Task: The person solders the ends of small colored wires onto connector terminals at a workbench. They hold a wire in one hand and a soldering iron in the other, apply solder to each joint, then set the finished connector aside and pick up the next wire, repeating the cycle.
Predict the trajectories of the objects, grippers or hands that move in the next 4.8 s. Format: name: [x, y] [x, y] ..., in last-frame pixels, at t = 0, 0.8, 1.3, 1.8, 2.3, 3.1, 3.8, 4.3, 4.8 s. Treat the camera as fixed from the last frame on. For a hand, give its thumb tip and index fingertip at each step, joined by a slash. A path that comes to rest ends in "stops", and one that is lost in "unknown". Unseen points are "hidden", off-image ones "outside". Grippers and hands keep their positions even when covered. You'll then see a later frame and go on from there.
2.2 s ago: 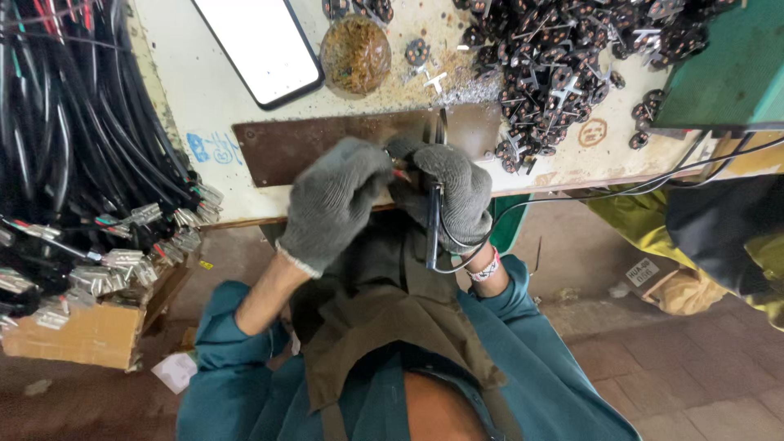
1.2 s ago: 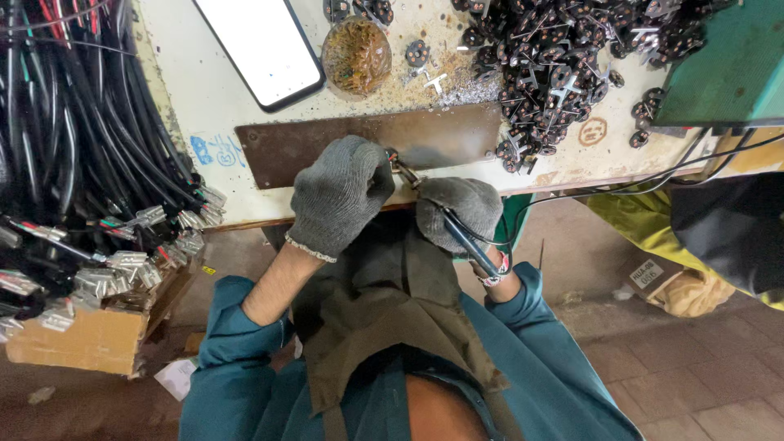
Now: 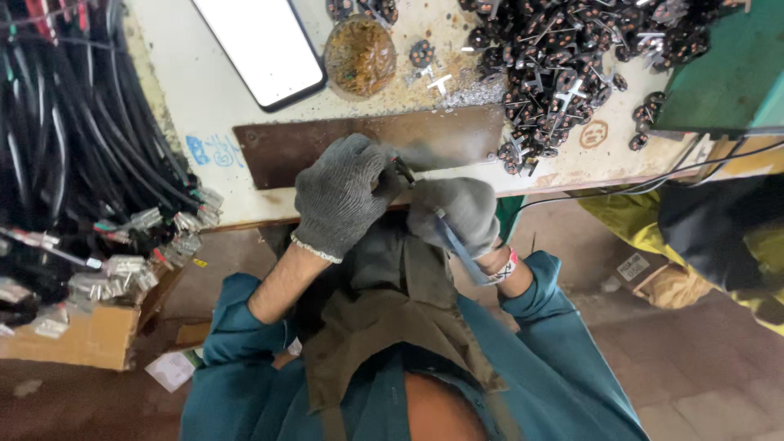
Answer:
soldering iron with blue handle: [443, 225] [456, 212] [499, 202] [487, 204] [472, 202] [402, 205] [467, 190] [459, 168] [474, 192]
black cable with colored wires: [358, 184] [355, 185] [330, 191] [331, 188] [331, 186] [332, 188] [332, 189] [330, 185] [353, 198]
round black connector with metal tab: [394, 159] [393, 158] [363, 162] [364, 159] [364, 158] [365, 160] [365, 157] [364, 155] [391, 165]
round black connector with metal tab: hidden hidden hidden hidden [419, 149] [417, 149] [416, 149] [403, 138] [407, 134]
left hand: [392, 174]/[382, 165] [391, 177]/[380, 166] [358, 170]/[356, 166] [358, 171]/[352, 169] [358, 166]/[353, 162] [359, 158]/[348, 165] [356, 167]/[355, 167] [357, 162]/[353, 162] [385, 177]/[378, 173]
right hand: [420, 198]/[421, 199] [427, 195]/[444, 174] [470, 143]/[480, 159] [466, 148]/[488, 157] [426, 163]/[452, 157] [400, 176]/[401, 162] [425, 160]/[459, 152] [410, 140]/[452, 125] [434, 181]/[457, 169]

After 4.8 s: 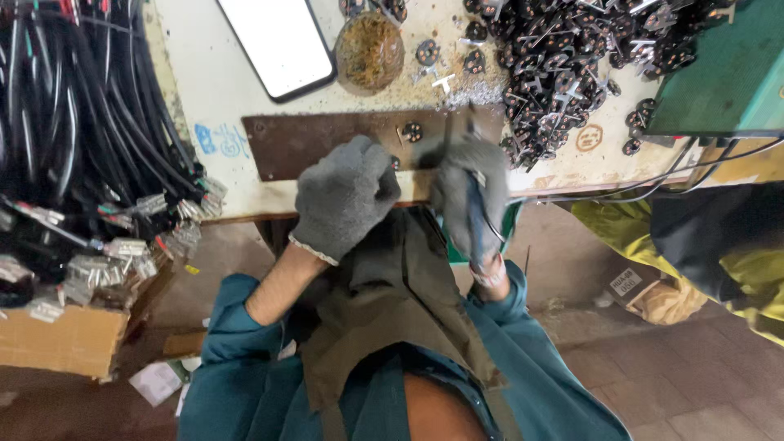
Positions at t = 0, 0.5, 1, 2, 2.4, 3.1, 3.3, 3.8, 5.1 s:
soldering iron with blue handle: [474, 190] [431, 186] [440, 188] [488, 175] [464, 202] [459, 223] [464, 212] [460, 201] [435, 183]
black cable with colored wires: [355, 194] [348, 193] [330, 245] hidden hidden hidden hidden hidden hidden
round black connector with metal tab: [410, 132] [409, 132] [408, 131] [411, 131] [411, 131] [411, 131] [411, 131] [411, 131] [387, 144]
black cable with colored wires: hidden hidden hidden hidden [378, 204] [360, 212] [361, 214] [364, 212] [312, 198]
left hand: [387, 175]/[380, 170] [378, 192]/[376, 161] [377, 246]/[386, 225] [11, 212]/outside [366, 228]/[371, 206] [368, 204]/[362, 187] [374, 209]/[368, 198] [385, 207]/[385, 198] [369, 162]/[362, 152]
right hand: [436, 179]/[458, 167] [395, 169]/[420, 158] [410, 160]/[436, 156] [460, 147]/[486, 143] [414, 187]/[403, 173] [395, 209]/[403, 194] [397, 202]/[409, 186] [404, 200]/[411, 185] [386, 166]/[426, 152]

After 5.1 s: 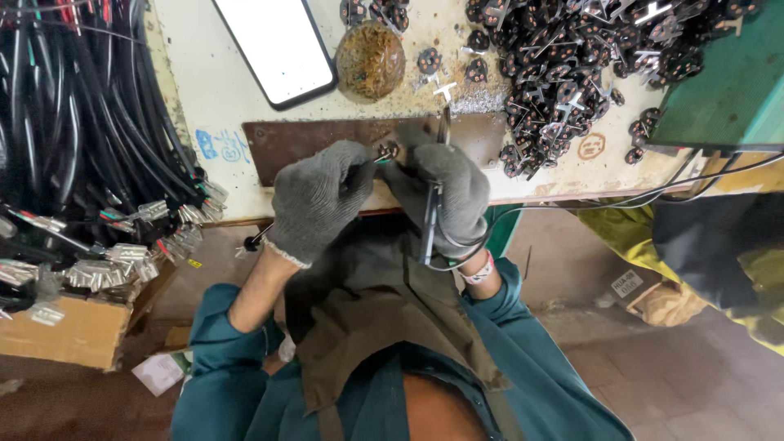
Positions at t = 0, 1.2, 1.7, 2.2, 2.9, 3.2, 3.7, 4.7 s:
soldering iron with blue handle: [435, 190] [438, 219] [434, 217] [432, 217] [471, 178] [443, 184] [451, 212] [455, 203]
black cable with colored wires: [312, 202] [311, 195] [310, 195] [311, 194] [311, 193] [310, 192] [326, 200] [328, 198]
left hand: [369, 167]/[363, 157] [389, 163]/[382, 148] [386, 163]/[380, 149] [386, 164]/[379, 147] [384, 157]/[377, 151] [382, 157]/[375, 151] [389, 152]/[374, 157] [375, 189]/[371, 178]
right hand: [387, 171]/[426, 160] [419, 194]/[421, 189] [415, 201]/[418, 195] [404, 195]/[412, 186] [437, 145]/[455, 135] [407, 164]/[429, 135] [399, 190]/[426, 176] [406, 198]/[431, 168]

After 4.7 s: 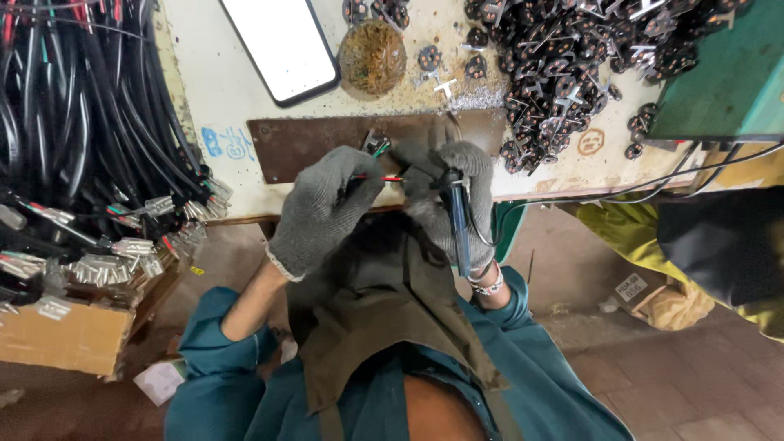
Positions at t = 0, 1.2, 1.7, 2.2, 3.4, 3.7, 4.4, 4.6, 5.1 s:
soldering iron with blue handle: [457, 200] [445, 201] [431, 197] [437, 195] [446, 220] [444, 222] [449, 220] [439, 223] [439, 219]
round black connector with metal tab: [376, 142] [369, 154] [381, 155] [392, 156] stops
left hand: [377, 186]/[374, 175] [379, 189]/[372, 176] [379, 184]/[385, 172] [382, 172]/[378, 157] [388, 172]/[382, 157] [389, 170]/[383, 159] [385, 163]/[380, 157] [387, 171]/[382, 159] [388, 169]/[381, 161]
right hand: [408, 195]/[433, 165] [406, 177]/[434, 168] [396, 186]/[414, 169] [393, 180]/[422, 158] [422, 194]/[424, 192] [422, 201]/[426, 194] [423, 204]/[426, 188] [419, 207]/[420, 199] [409, 199]/[417, 190]

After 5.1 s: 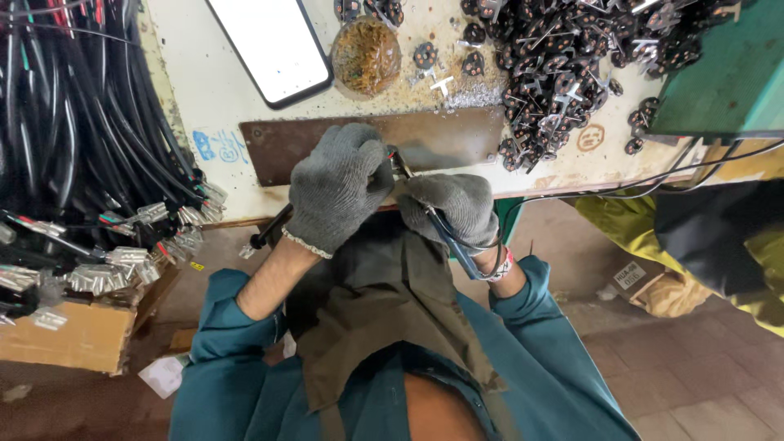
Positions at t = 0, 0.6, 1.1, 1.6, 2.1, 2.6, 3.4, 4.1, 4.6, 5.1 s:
soldering iron with blue handle: [437, 218] [485, 160] [474, 179] [502, 212] [486, 188] [480, 109] [449, 194] [505, 188] [469, 192] [411, 203]
round black connector with metal tab: [473, 65] [473, 65] [441, 146] hidden hidden hidden hidden hidden hidden hidden
right hand: [407, 197]/[414, 189] [454, 124]/[476, 116] [436, 167]/[455, 149] [463, 186]/[481, 161] [461, 160]/[472, 156] [468, 61]/[487, 48] [440, 168]/[435, 145] [487, 124]/[518, 136] [448, 150]/[469, 148] [421, 179]/[421, 163]

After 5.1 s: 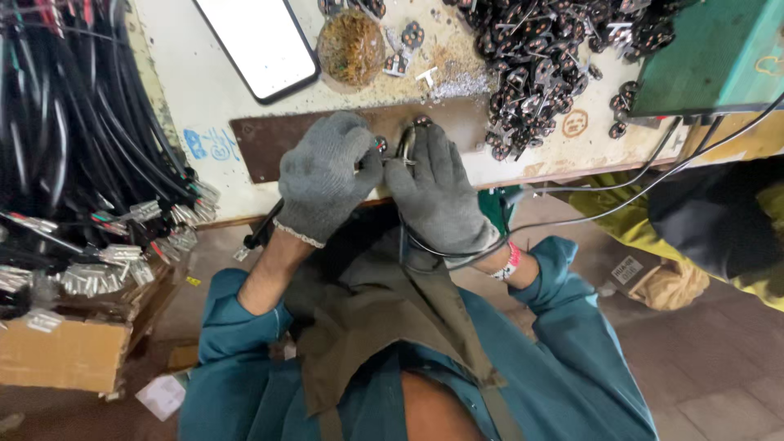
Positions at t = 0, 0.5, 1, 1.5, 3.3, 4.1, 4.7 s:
soldering iron with blue handle: [403, 196] [461, 165] [433, 175] [423, 177] [469, 168] [474, 205] [485, 209]
black cable with colored wires: hidden hidden hidden hidden hidden [246, 232] [322, 211]
left hand: [372, 148]/[367, 145] [370, 151]/[366, 150] [374, 152]/[370, 147] [375, 165]/[373, 146] [112, 167]/[30, 151] [264, 198]/[252, 180] [353, 196]/[350, 194]
right hand: [412, 172]/[410, 155] [423, 136]/[453, 125] [408, 155]/[416, 143] [412, 165]/[399, 147] [436, 141]/[461, 143] [412, 176]/[423, 171] [409, 183]/[407, 181]

